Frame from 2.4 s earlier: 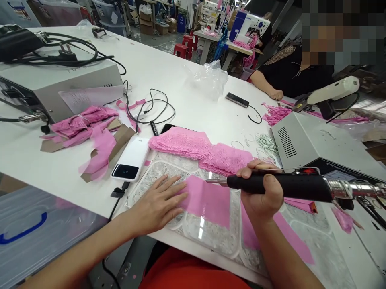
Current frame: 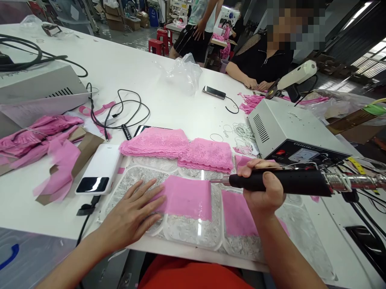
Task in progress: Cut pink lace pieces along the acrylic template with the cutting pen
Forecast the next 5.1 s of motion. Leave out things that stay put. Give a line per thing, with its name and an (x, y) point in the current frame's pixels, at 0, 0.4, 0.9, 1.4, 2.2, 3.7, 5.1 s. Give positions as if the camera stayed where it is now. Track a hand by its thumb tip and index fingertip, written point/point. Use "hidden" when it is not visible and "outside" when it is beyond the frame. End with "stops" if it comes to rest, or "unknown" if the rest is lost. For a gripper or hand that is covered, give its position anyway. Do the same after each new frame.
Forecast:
black cutting pen: (288, 181) (286, 180) (303, 194) (306, 199) (315, 208) (322, 200) (337, 214)
left hand: (157, 211)/(169, 196) (157, 210)/(170, 195) (191, 248)/(200, 223) (203, 252)/(209, 226) (202, 251)/(208, 227) (234, 244)/(235, 218) (229, 256)/(234, 234)
right hand: (264, 173)/(257, 170) (262, 171)/(256, 170) (282, 185)/(270, 179) (279, 192)/(269, 185) (286, 203)/(273, 194) (297, 190)/(287, 183) (309, 205)/(296, 196)

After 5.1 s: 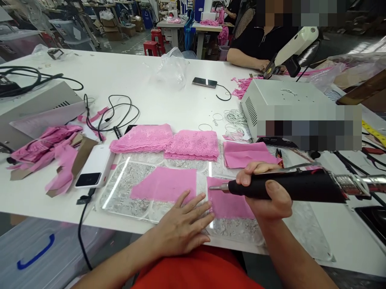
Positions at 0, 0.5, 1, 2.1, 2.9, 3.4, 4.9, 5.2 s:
black cutting pen: (291, 186) (287, 184) (291, 189) (372, 199) (359, 195) (345, 194) outside outside
left hand: (208, 236)/(214, 217) (209, 237)/(214, 217) (207, 239)/(214, 220) (209, 201)/(217, 190) (209, 201)/(217, 190) (211, 202)/(216, 190) (220, 212)/(231, 205) (238, 224)/(251, 214)
right hand: (266, 181)/(257, 174) (262, 179)/(254, 173) (271, 189)/(257, 180) (339, 184)/(328, 178) (329, 181)/(320, 177) (315, 182)/(305, 175) outside/(372, 195) outside

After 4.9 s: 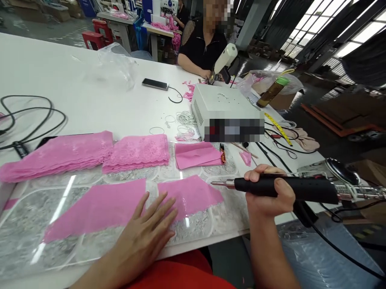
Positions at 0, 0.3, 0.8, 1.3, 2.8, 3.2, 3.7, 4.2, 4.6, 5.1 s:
black cutting pen: (293, 189) (312, 199) (312, 196) (300, 192) (273, 180) (290, 187) (258, 207) (222, 229) stops
pink lace piece with mesh lining: (103, 207) (103, 207) (103, 207) (103, 207) (103, 207) (103, 207) (103, 207) (103, 207) (100, 200) (97, 192)
pink lace piece with mesh lining: (190, 195) (190, 195) (190, 195) (190, 195) (190, 195) (190, 195) (185, 191) (148, 195) (118, 209) (114, 213)
left hand: (168, 224)/(180, 211) (188, 229)/(199, 214) (190, 231)/(199, 212) (189, 233)/(198, 214) (191, 237)/(199, 216) (195, 240)/(198, 219) (216, 203)/(217, 203) (116, 188)/(118, 186) (68, 229)/(69, 228) (64, 249)/(70, 233)
right hand: (275, 182)/(266, 175) (291, 194)/(281, 187) (287, 192)/(279, 185) (280, 188)/(271, 182) (254, 177)/(249, 172) (267, 179)/(260, 172) unknown

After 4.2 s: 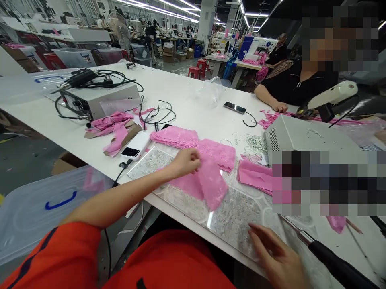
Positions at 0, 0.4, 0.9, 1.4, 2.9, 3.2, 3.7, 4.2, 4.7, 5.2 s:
pink lace piece with mesh lining: (186, 185) (185, 175) (185, 164) (184, 153) hidden hidden hidden hidden hidden hidden
pink lace piece with mesh lining: (211, 181) (190, 179) (186, 180) (188, 149) (174, 133) stops
pink lace piece: hidden hidden hidden hidden (208, 153) (185, 180) (188, 180) stops
left hand: (198, 163)/(200, 163) (166, 172)/(167, 172) (161, 181)/(165, 175) (165, 136)/(164, 139) (183, 157)/(185, 161) (164, 172)/(163, 176) (194, 151)/(192, 154) (193, 151)/(191, 154) (195, 150)/(192, 150) (194, 151)/(194, 151)
right hand: (243, 229)/(242, 223) (202, 201)/(198, 195) (201, 198)/(196, 194) (204, 144)/(206, 150) (222, 167)/(214, 166) (202, 190)/(195, 189) (212, 157)/(209, 154) (213, 158)/(210, 155) (209, 155)/(207, 153) (198, 150)/(196, 153)

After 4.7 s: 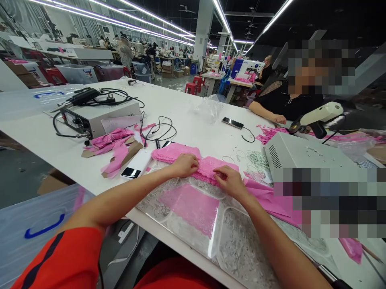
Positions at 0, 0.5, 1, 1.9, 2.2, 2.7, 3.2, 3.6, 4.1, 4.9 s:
pink lace piece: (211, 167) (213, 166) (218, 168) (298, 257) (298, 257) (307, 259) stops
pink mesh piece: hidden hidden hidden hidden hidden (273, 194) (269, 190) (273, 193) (276, 198) (268, 239)
left hand: (199, 169)/(196, 169) (197, 170)/(198, 169) (205, 170)/(203, 169) (239, 240)/(241, 233) (243, 228)/(243, 227) (255, 198)/(254, 198) (264, 196)/(254, 193) (257, 191)/(252, 194) (262, 206)/(259, 210) (247, 241)/(241, 245)
right hand: (214, 174)/(211, 172) (202, 170)/(200, 172) (227, 156)/(227, 159) (282, 253)/(286, 252) (285, 244)/(281, 243) (282, 214)/(274, 210) (271, 203)/(265, 199) (265, 204)/(257, 201) (274, 210)/(271, 207) (298, 268)/(286, 263)

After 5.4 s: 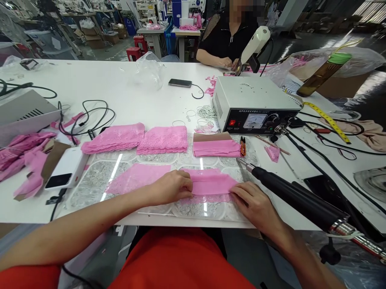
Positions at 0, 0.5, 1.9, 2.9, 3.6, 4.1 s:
pink mesh piece: (211, 182) (206, 181) (150, 183) (151, 182) (137, 175) (137, 175)
left hand: (191, 194)/(186, 196) (191, 189)/(188, 192) (141, 172)/(139, 178) (122, 179)/(130, 176) (158, 189)/(168, 186) (200, 196)/(212, 188)
right hand: (233, 192)/(228, 193) (213, 195)/(215, 190) (146, 174)/(141, 176) (167, 195)/(165, 198) (218, 184)/(209, 182) (253, 194)/(237, 185)

